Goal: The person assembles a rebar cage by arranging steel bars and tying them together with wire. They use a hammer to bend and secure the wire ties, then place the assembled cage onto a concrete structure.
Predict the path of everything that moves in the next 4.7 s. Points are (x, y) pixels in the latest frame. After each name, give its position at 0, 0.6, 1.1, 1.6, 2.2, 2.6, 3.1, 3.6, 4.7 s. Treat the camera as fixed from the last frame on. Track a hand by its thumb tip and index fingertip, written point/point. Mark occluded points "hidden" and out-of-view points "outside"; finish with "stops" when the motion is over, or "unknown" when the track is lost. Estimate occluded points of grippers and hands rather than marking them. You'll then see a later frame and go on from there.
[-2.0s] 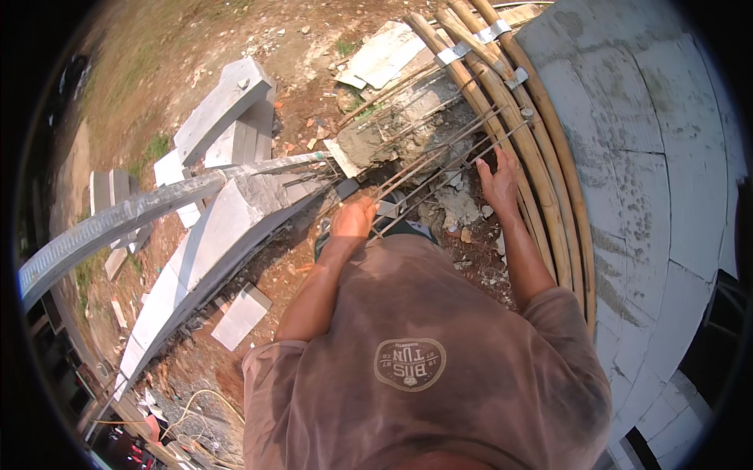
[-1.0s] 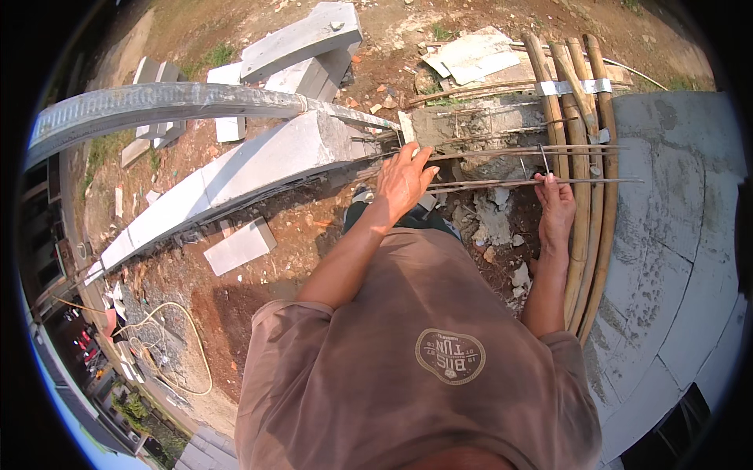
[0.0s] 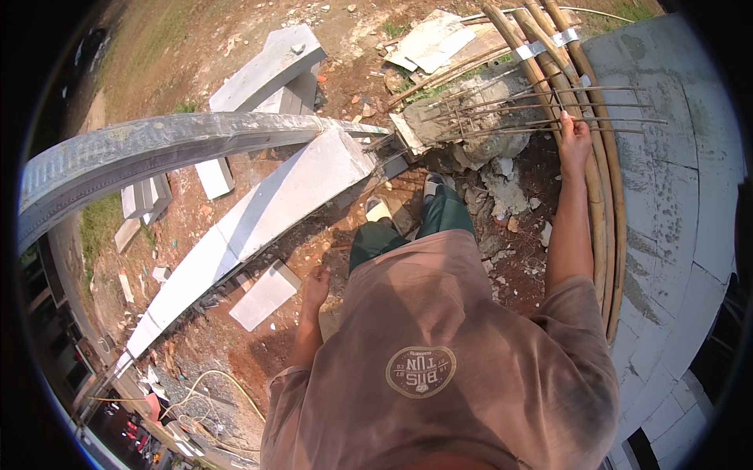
steel rebar cage: (524, 117) (514, 134) (505, 136) (488, 143) (476, 139) (480, 141) (468, 134) (460, 131) (456, 135)
left hand: (328, 269)/(325, 268) (353, 252)/(346, 248) (385, 200)/(380, 194) (418, 188)/(417, 177) (437, 181)/(428, 157) (436, 171)/(420, 143) (425, 165)/(410, 141) (410, 148)/(416, 146) (416, 150)/(422, 146)
right hand: (565, 113)/(564, 119) (545, 136)/(544, 141) (532, 138)/(533, 140) (546, 146)/(543, 147) (552, 144)/(549, 141) (544, 141)/(540, 144) (509, 132)/(508, 136) (518, 139)/(516, 136) (506, 139)/(517, 128)

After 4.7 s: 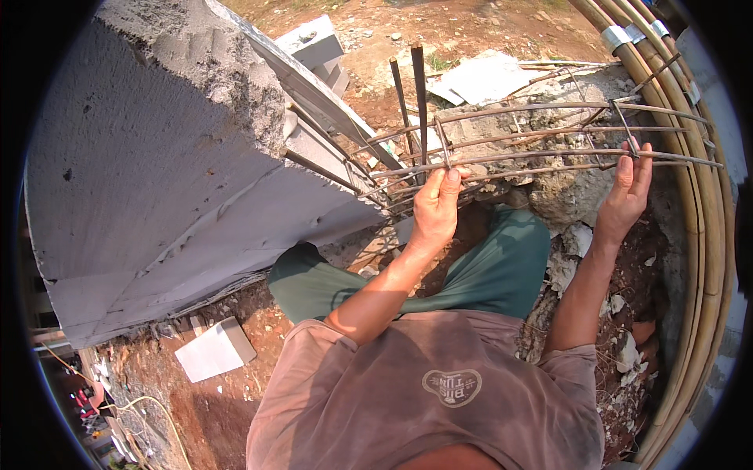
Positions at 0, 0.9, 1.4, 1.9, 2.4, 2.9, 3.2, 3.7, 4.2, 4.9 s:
steel rebar cage: (535, 147) (592, 235) (427, 227) (415, 203) (468, 171) (497, 157) (498, 158) (496, 162) (500, 154) (504, 146)
left hand: (452, 173)/(463, 171) (455, 338)/(483, 285) (240, 381)/(242, 324) (276, 316)/(279, 267) (398, 234)/(404, 217) (456, 211)/(455, 203) (456, 211)/(456, 204) (448, 215)/(449, 205) (436, 214)/(444, 204) (438, 207)/(448, 195)
right hand: (630, 161)/(642, 145) (728, 283)/(733, 230) (470, 299)/(495, 245) (482, 187)/(483, 171) (562, 131)/(556, 123) (590, 125)/(586, 116) (590, 125)/(585, 115) (586, 128)/(581, 118) (567, 134)/(560, 129) (579, 124)/(572, 117)

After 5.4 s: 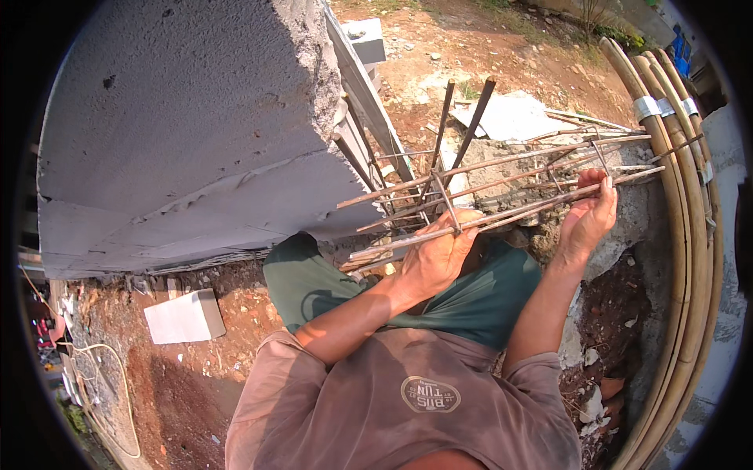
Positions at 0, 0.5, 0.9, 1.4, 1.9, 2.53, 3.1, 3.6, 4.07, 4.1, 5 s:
left hand: (471, 230)/(476, 219) (493, 232)/(494, 209) (458, 262)/(450, 225) (439, 262)/(395, 191) (445, 259)/(385, 179) (450, 259)/(383, 176) (451, 258)/(379, 171) (454, 246)/(386, 161) (460, 245)/(390, 163) (460, 243)/(390, 162) (453, 246)/(388, 162)
right hand: (609, 181)/(601, 172) (626, 179)/(613, 170) (618, 182)/(607, 175) (609, 187)/(600, 180) (606, 190)/(600, 182) (606, 191)/(597, 183) (595, 196)/(588, 180) (593, 212)/(583, 196) (570, 204)/(567, 195) (570, 203)/(567, 194) (571, 210)/(568, 201)

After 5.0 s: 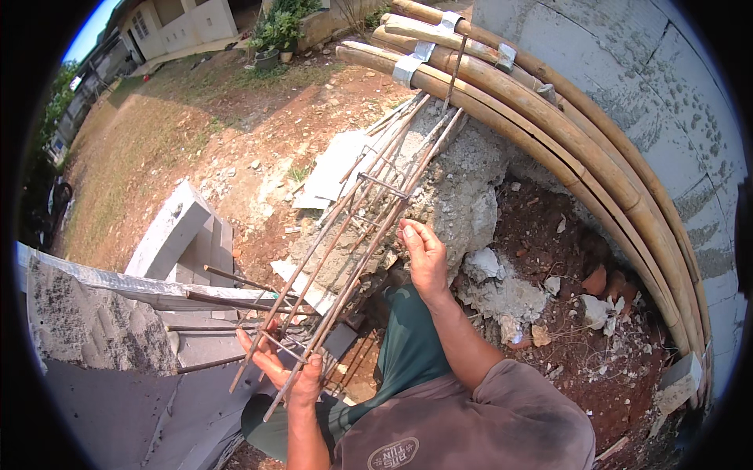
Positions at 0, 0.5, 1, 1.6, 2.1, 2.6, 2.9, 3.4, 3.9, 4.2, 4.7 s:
steel rebar cage: (347, 253) (350, 259) (355, 252) (354, 252) (363, 267) (340, 267) (212, 166) hidden outside (525, 1) (541, 29)
wooden-handled hammer: (455, 40) (455, 40) (456, 42) (534, 35) (543, 68) (672, 48) (740, 232) (639, 431) (733, 287) (741, 242) (677, 141)
left hand: (319, 359)/(240, 331) (326, 363)/(250, 337) (325, 361)/(253, 337) (328, 361)/(253, 337) (342, 355)/(275, 331) (321, 393)/(219, 336) (182, 438)/(54, 244) unknown
right hand: (406, 231)/(401, 222) (486, 114)/(484, 112) (450, 50)/(460, 35) (542, 17)/(541, 29) (544, 57)/(546, 58) (671, 76)/(631, 65) (710, 243)/(685, 218) (614, 442)/(625, 388) (698, 373)/(686, 348) (723, 305)/(709, 291) (687, 206)/(672, 187)

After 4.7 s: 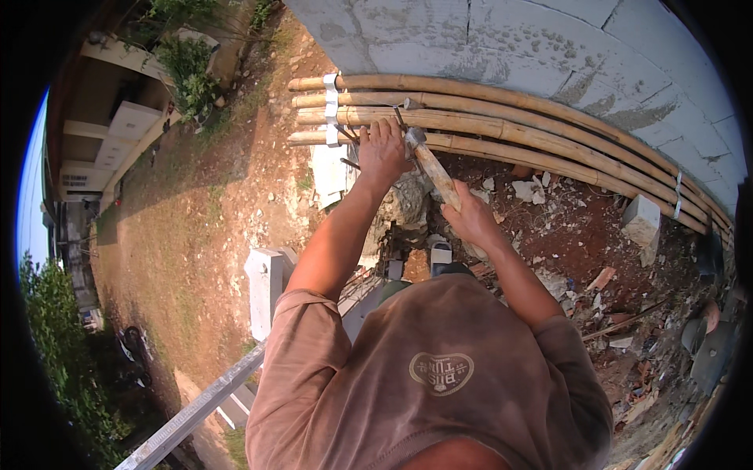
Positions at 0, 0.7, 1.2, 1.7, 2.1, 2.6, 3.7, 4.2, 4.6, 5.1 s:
steel rebar cage: (371, 147) (401, 153) (433, 194) (430, 170) (431, 195) (397, 189) (390, 222) (390, 206) (376, 176) (361, 166)
wooden-handled hammer: (440, 179) (458, 175) (480, 217) (473, 224) (459, 227) (524, 247) (435, 203) (377, 145) (375, 115) (354, 103)
left hand: (410, 166)/(390, 117) (398, 167)/(391, 170) (416, 188)/(413, 182) (420, 182)/(417, 178) (417, 193)/(415, 189) (392, 187)/(394, 182) (377, 199)/(378, 192) (381, 192)/(379, 189) (362, 171)/(355, 159) (387, 191)/(368, 183)
right hand: (447, 207)/(458, 182) (465, 208)/(475, 185) (468, 255)/(484, 233) (452, 256)/(464, 247) (432, 260)/(444, 255) (490, 278)/(500, 275) (438, 240)/(450, 227) (386, 191)/(395, 176) (368, 153)/(384, 145) (345, 136)/(363, 130)

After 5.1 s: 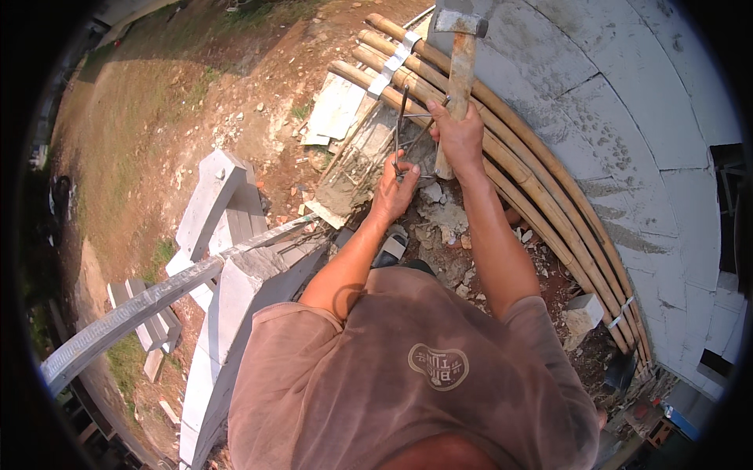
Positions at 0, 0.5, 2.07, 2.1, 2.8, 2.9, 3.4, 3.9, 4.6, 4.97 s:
steel rebar cage: (414, 135) (409, 111) (419, 115) (418, 117) (433, 121) (424, 117) (427, 115) (429, 119) (432, 138) (431, 137)
wooden-handled hammer: (459, 80) (525, 138) (480, 126) (475, 119) (460, 134) (484, 138) (488, 167) (460, 185) (483, 142) (469, 158)
left hand: (418, 172)/(399, 152) (387, 123)/(387, 126) (399, 129)/(397, 129) (400, 129)/(397, 129) (411, 127)/(406, 134) (407, 122)/(404, 129) (405, 121)/(400, 125) (403, 151)/(395, 137) (406, 154)/(403, 149) (407, 156)/(404, 149)
right hand: (431, 102)/(444, 107) (502, 169)/(510, 166) (482, 168)/(494, 160) (478, 165)/(491, 156) (467, 171)/(483, 167) (479, 177)/(490, 176) (466, 212)/(475, 211) (461, 219)/(471, 214) (462, 184)/(469, 181) (464, 192)/(472, 192)

